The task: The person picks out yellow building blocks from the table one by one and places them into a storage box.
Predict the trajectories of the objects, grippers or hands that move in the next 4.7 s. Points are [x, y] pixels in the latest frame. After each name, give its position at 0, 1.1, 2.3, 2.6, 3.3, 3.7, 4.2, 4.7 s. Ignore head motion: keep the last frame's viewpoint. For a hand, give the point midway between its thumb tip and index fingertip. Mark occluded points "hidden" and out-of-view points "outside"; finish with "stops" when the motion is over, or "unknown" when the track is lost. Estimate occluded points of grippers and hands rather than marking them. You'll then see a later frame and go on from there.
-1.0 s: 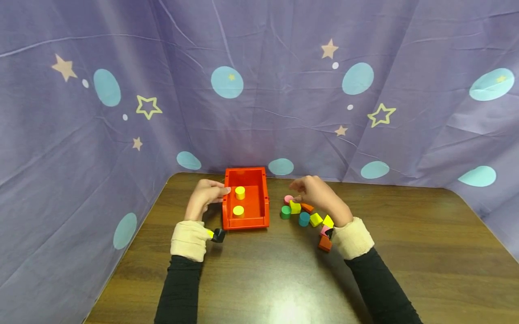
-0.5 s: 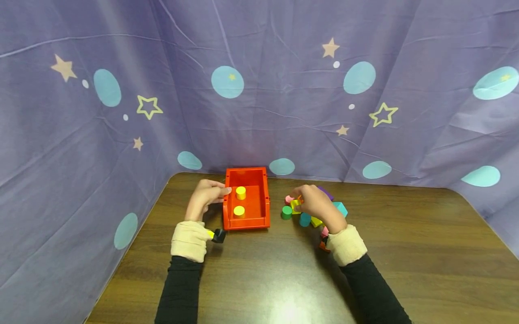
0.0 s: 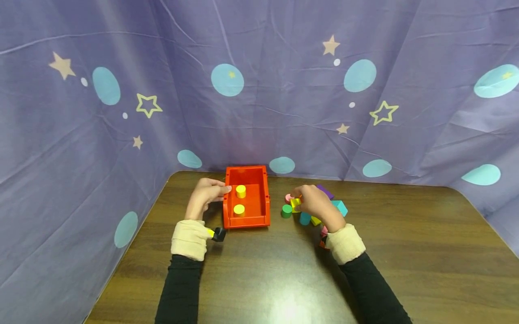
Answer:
yellow cube block: [296, 205] [296, 206] [295, 205] [296, 202] [300, 194] [309, 186] [311, 175] [290, 160]
right hand: [288, 203] [286, 210] [287, 209] [287, 206] [289, 198] [299, 189] [300, 178] [278, 165]

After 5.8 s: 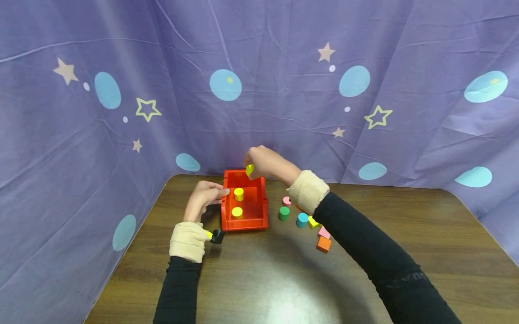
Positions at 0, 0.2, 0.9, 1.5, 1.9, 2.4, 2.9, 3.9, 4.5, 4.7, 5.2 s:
yellow cube block: [251, 169] [248, 173] [250, 185] [250, 189] [249, 192] [248, 197] hidden hidden hidden hidden [249, 198]
right hand: [243, 174] [240, 177] [238, 182] [239, 184] [238, 187] [238, 188] [236, 190] [234, 191] [234, 192] [234, 192] [240, 179]

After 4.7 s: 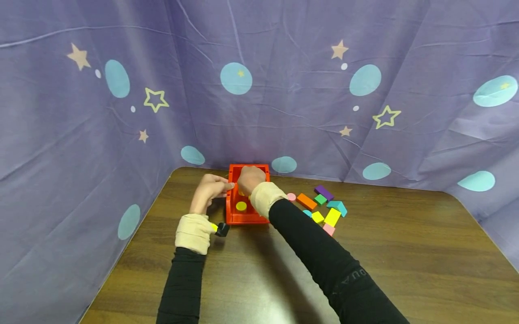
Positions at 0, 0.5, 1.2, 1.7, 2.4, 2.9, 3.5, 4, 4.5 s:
right hand: [239, 187] [245, 174] [266, 162] [288, 166] [321, 190] [329, 209] [329, 219] [329, 219] [328, 223]

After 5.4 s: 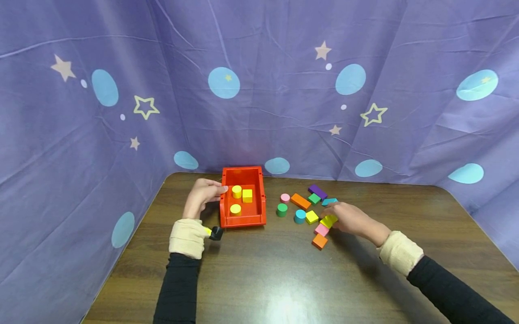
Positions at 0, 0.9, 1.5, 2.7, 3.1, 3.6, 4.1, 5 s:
long yellow rectangular block: [328, 221] [327, 209] [317, 182] [257, 162] [243, 170] [241, 186] [241, 197] [241, 198]
right hand: [322, 222] [320, 210] [311, 184] [249, 163] [236, 171] [236, 187] [235, 197] [235, 196]

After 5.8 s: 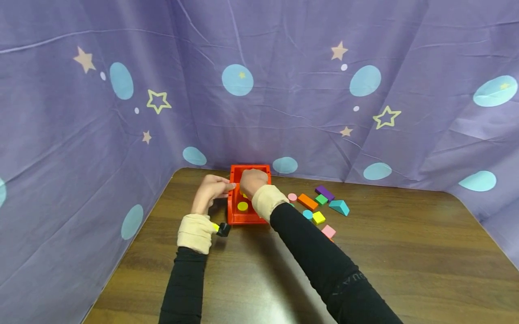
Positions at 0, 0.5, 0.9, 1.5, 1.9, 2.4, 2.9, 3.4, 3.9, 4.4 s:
right hand: [241, 188] [238, 189] [238, 190] [238, 191] [238, 188] [242, 177] [259, 172] [284, 173] [308, 183] [314, 202]

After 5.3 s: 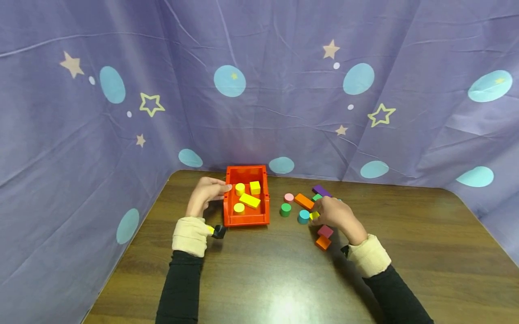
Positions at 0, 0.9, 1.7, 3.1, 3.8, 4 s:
small yellow square block: [315, 216] [315, 216] [315, 216] [316, 215] [317, 204] [316, 200]
right hand: [306, 219] [306, 220] [306, 220] [310, 218] [308, 204] [306, 201]

